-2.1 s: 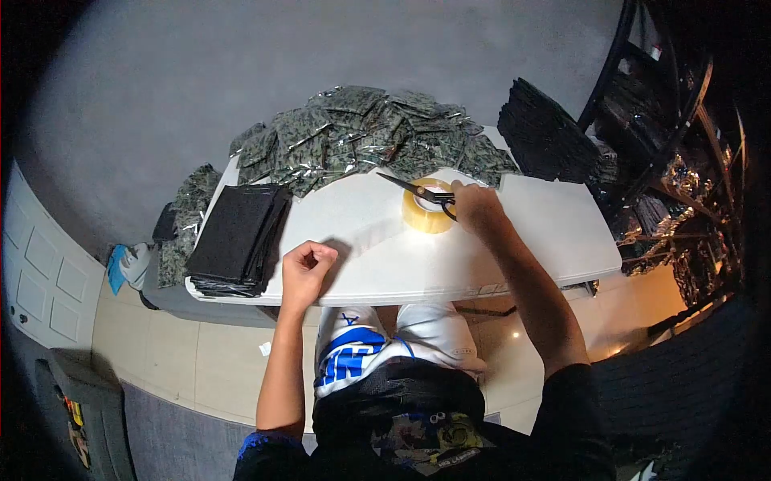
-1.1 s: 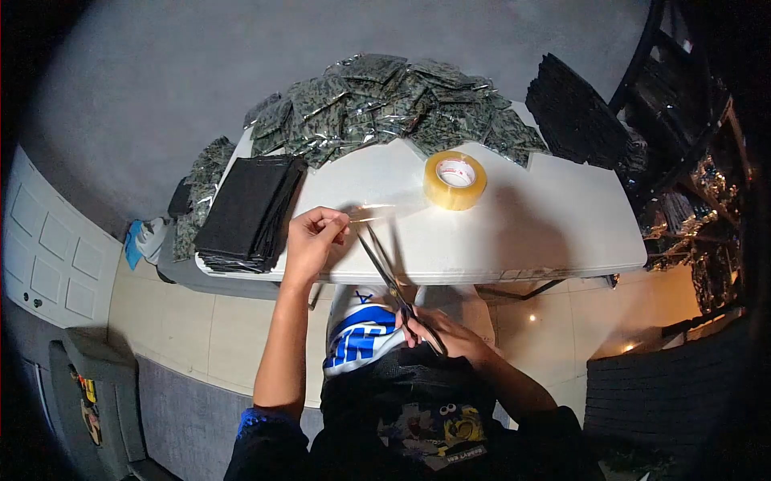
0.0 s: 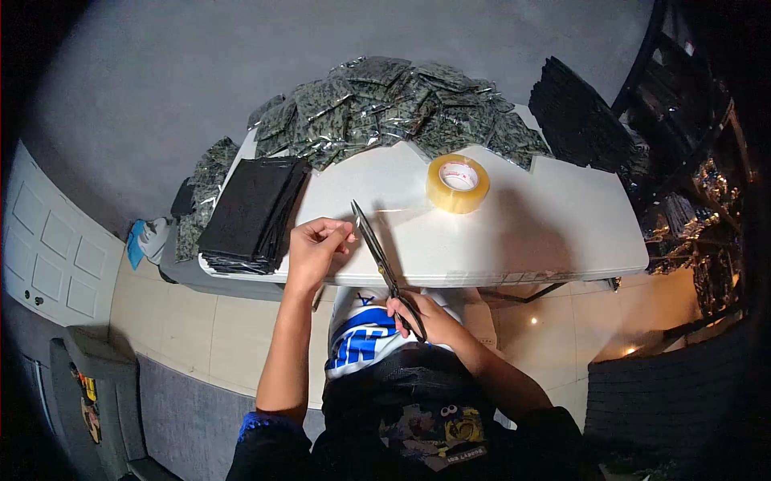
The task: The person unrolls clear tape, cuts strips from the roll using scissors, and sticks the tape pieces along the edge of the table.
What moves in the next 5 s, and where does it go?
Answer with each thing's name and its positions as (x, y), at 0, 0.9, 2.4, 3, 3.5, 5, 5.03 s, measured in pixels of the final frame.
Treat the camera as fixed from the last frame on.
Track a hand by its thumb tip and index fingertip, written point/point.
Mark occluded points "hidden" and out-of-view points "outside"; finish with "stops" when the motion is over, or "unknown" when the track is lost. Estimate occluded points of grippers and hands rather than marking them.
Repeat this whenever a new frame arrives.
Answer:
black scissors: (387, 274) (466, 180) (510, 192) stops
cut strip of clear tape: (357, 227) (339, 252) (434, 289) (434, 282) hidden hidden hidden
left hand: (348, 226)/(350, 228) (331, 233)/(336, 238) (433, 283)/(431, 276) (430, 279)/(430, 273) (372, 232)/(367, 221) (351, 192)/(348, 188) (350, 190)/(347, 187)
right hand: (390, 302)/(389, 315) (471, 203)/(476, 192) (436, 297)/(433, 294) (434, 286)/(427, 289) (442, 245)/(449, 237) (438, 205)/(448, 185) (438, 205)/(448, 186)

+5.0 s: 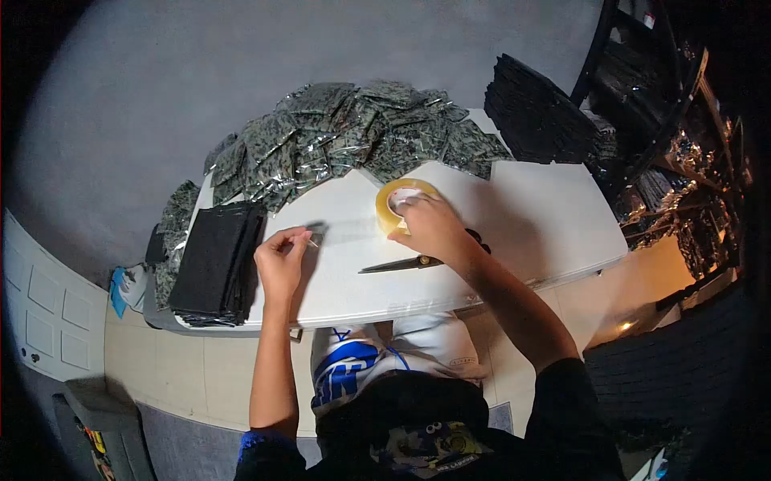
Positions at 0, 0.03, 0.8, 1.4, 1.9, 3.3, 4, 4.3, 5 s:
black scissors: (422, 262) (422, 262) (422, 262) (422, 262) (422, 262) (593, 174) (612, 203) (608, 200) (584, 200)
roll of clear yellowish tape: (406, 207) (406, 207) (390, 259) (393, 294) (403, 279) (571, 206) (588, 212) stops
left hand: (304, 236)/(302, 231) (303, 234)/(300, 231) (279, 203)/(283, 198) (348, 230)/(356, 229) (318, 210)/(335, 203) (517, 189)/(513, 177) (582, 206)/(583, 198) (571, 200)/(576, 195) (349, 215)/(352, 246)
right hand: (394, 236)/(402, 213) (394, 236)/(402, 213) (400, 291)/(404, 272) (415, 352)/(428, 313) (412, 343)/(419, 308) (572, 225)/(579, 203) (590, 238)/(598, 225) (575, 231)/(582, 221) (389, 201)/(395, 185)

